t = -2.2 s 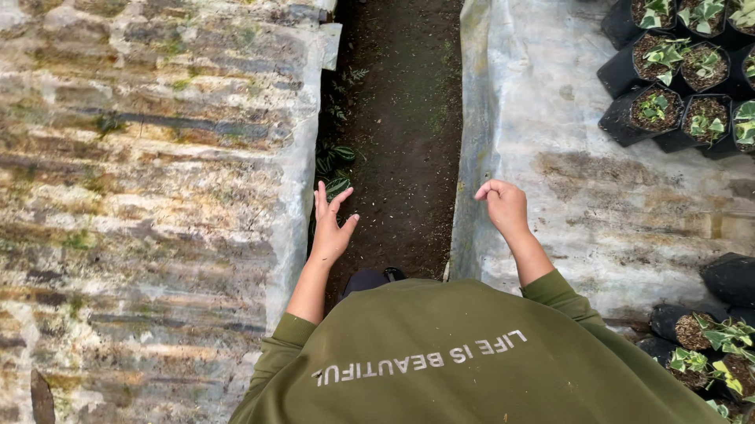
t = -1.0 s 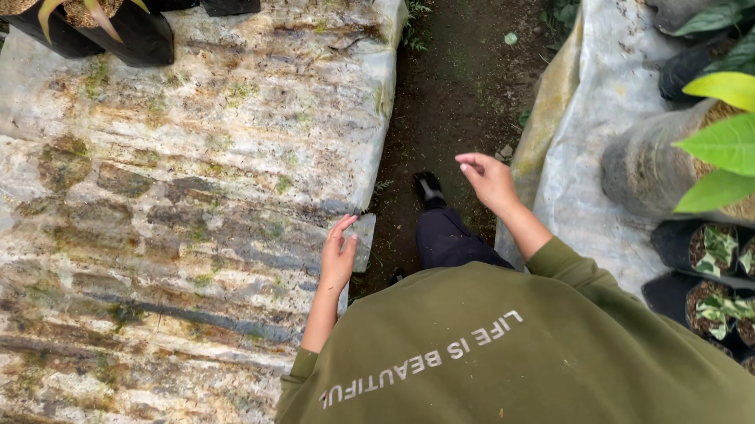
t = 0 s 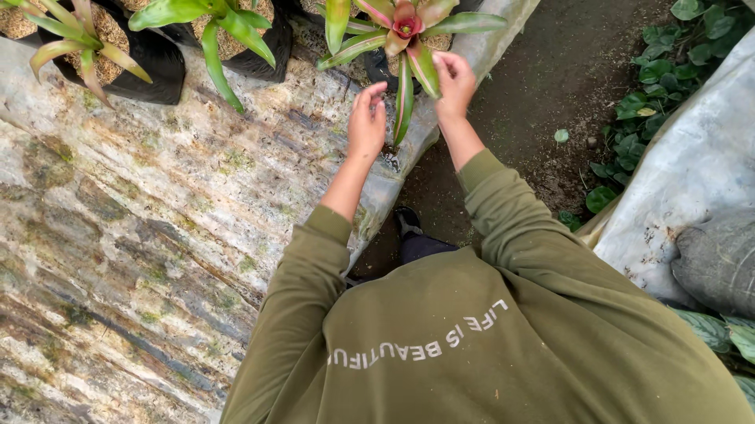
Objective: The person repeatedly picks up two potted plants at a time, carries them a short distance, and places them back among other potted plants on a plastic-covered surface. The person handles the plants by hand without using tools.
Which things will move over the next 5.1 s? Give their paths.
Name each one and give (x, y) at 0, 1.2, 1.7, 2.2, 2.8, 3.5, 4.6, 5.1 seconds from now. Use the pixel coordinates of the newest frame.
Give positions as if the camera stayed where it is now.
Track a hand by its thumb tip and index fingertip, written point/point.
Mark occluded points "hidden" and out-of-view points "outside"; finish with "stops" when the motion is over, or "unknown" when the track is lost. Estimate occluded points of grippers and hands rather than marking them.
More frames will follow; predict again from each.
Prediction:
red-centered striped bromeliad in black bag: (405, 35) (405, 35) (405, 35) (405, 35) (405, 35) (402, 47) (382, 139) (243, 308)
small yellow-orange bromeliad in black bag: hidden outside outside outside outside outside (461, 9) (324, 160)
left hand: (382, 102)/(384, 82) (372, 42)/(359, 38) (395, 70)/(386, 62) (375, 113)/(380, 112) (374, 99)/(371, 93) (394, 58)/(392, 63) (368, 181)/(355, 157) (275, 341)/(251, 339)
right hand: (434, 49)/(435, 45) (487, 149)/(485, 148) (477, 146)/(475, 145) (478, 144)/(478, 139) (427, 55)/(435, 41) (484, 12)/(468, 26) (489, 45)/(482, 26) (379, 146)/(360, 139)

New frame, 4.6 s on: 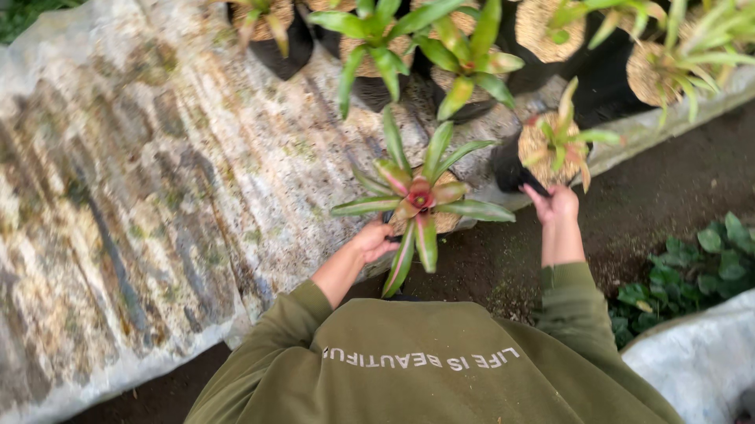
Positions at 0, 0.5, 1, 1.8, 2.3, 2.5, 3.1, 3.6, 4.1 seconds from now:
red-centered striped bromeliad in black bag: (422, 205) (211, 286) outside outside outside outside outside outside outside
small yellow-orange bromeliad in black bag: (545, 151) (376, 197) (182, 262) (49, 316) outside outside outside outside outside
left hand: (395, 232)/(394, 207) (231, 323)/(209, 309) outside outside outside outside outside outside outside
right hand: (548, 185)/(549, 168) (421, 210)/(408, 195) (244, 242)/(233, 240) (104, 287)/(91, 287) (45, 313)/(43, 313) (40, 327)/(32, 327) outside outside outside

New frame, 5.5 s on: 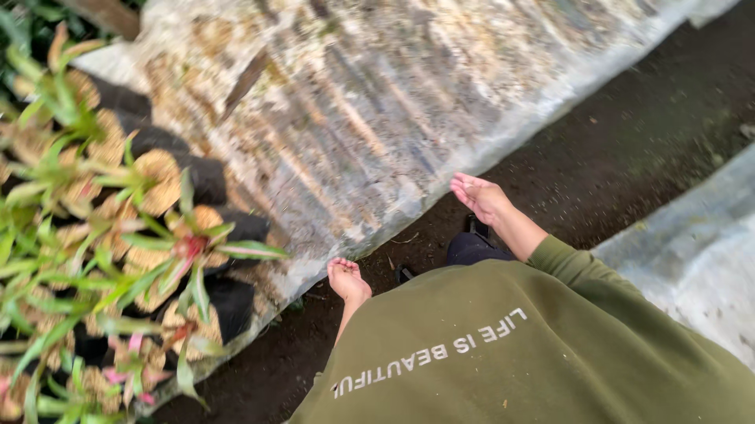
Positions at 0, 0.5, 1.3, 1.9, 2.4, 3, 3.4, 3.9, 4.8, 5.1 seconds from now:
long-leaved bright green bromeliad in black bag: hidden hidden hidden hidden hidden outside outside outside (637, 38) (625, 141)
left hand: (338, 259)/(335, 255) (464, 133)/(470, 145) (754, 126)/outside outside outside outside outside outside (655, 73)/(613, 81) (657, 167)/(609, 183)
right hand: (463, 186)/(455, 174) (598, 158)/(589, 158) outside outside outside outside outside outside outside outside

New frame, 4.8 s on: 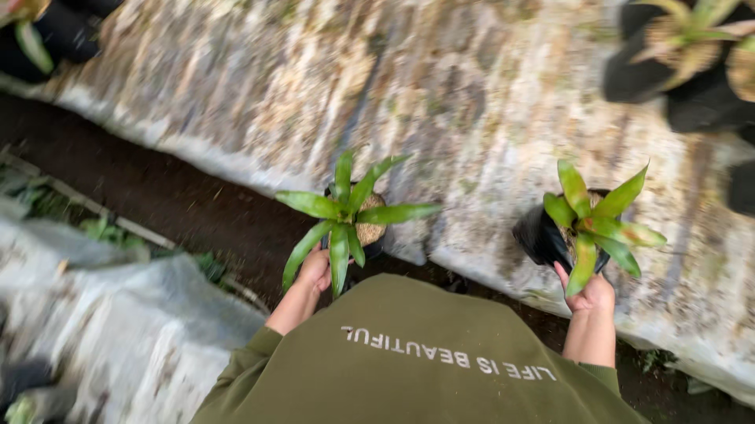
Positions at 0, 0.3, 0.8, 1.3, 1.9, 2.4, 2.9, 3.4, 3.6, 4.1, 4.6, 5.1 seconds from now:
broad-leaved yellow-green bromeliad in black bag: (569, 232) (406, 160) (301, 153) (240, 108) (238, 113) (207, 101) (191, 56) (188, 15) (187, 34) (198, 54) (161, 66) (136, 78)
long-leaved bright green bromeliad in black bag: (353, 219) (259, 251) (204, 299) (138, 251) (97, 203) (50, 150) (55, 120) (54, 84) (50, 70) (55, 64) (42, 54) (39, 56)
left hand: (339, 250)/(333, 230) (260, 286)/(245, 266) (223, 328)/(206, 332) (159, 280)/(147, 279) (115, 236)/(104, 237) (70, 185)/(62, 173) (68, 157)/(65, 153) (75, 117)/(73, 114) (72, 102)/(71, 99) (80, 85)/(78, 104) (66, 68)/(91, 82) (75, 76)/(102, 85)
right hand: (584, 263)/(587, 248) (438, 188)/(432, 174) (337, 158)/(328, 156) (275, 114)/(265, 114) (273, 122)/(266, 120) (246, 115)/(242, 111) (228, 74)/(223, 69) (224, 39)/(221, 31) (225, 56)/(218, 49) (236, 76)/(231, 70) (195, 91)/(199, 87) (167, 115)/(169, 111)

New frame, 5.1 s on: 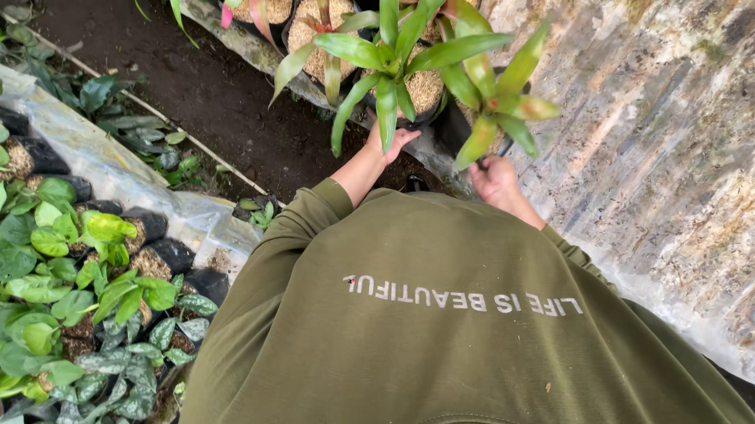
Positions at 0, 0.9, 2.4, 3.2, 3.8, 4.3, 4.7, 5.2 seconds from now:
broad-leaved yellow-green bromeliad in black bag: (484, 113) (479, 128) (462, 126) hidden hidden hidden hidden hidden
left hand: (399, 94)/(403, 95) (402, 126)/(378, 122) (536, 281)/(537, 288) (696, 415)/outside outside outside outside outside
right hand: (482, 156)/(484, 151) (487, 163)/(498, 150) (566, 325)/(575, 311) (653, 422)/(665, 415) outside/(617, 423) outside outside outside

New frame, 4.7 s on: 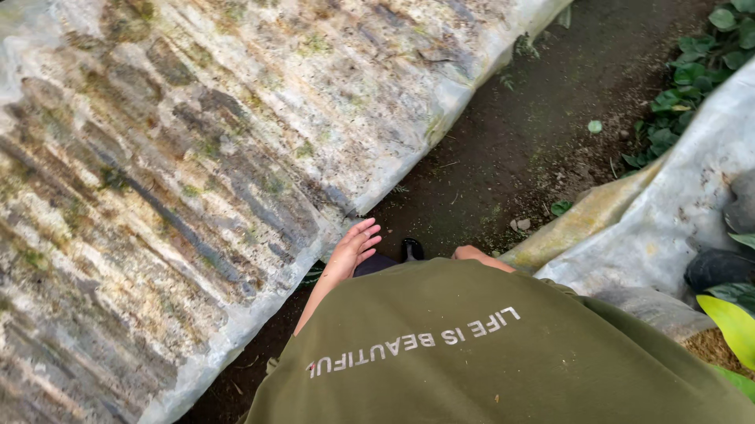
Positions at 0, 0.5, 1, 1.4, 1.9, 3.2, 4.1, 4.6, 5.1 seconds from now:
narrow-leaved bronze-green bromeliad in black bag: hidden hidden outside outside (295, 35) (312, 94) (277, 258) (280, 394) outside
dense pale green bromeliad in black bag: hidden hidden outside outside outside outside outside (208, 244) (147, 341)
left hand: (366, 228)/(373, 216) (314, 214)/(320, 201) (306, 193)/(308, 183) (317, 190)/(318, 182) (301, 123)/(294, 121) (320, 128)/(302, 116) (312, 277)/(300, 269) (317, 400)/(299, 403) outside
right hand: (446, 266)/(446, 259) (407, 171)/(403, 168) outside outside (335, 15)/(320, 12) outside (330, 3)/(315, 14) (269, 179)/(261, 194) (208, 240)/(204, 255)

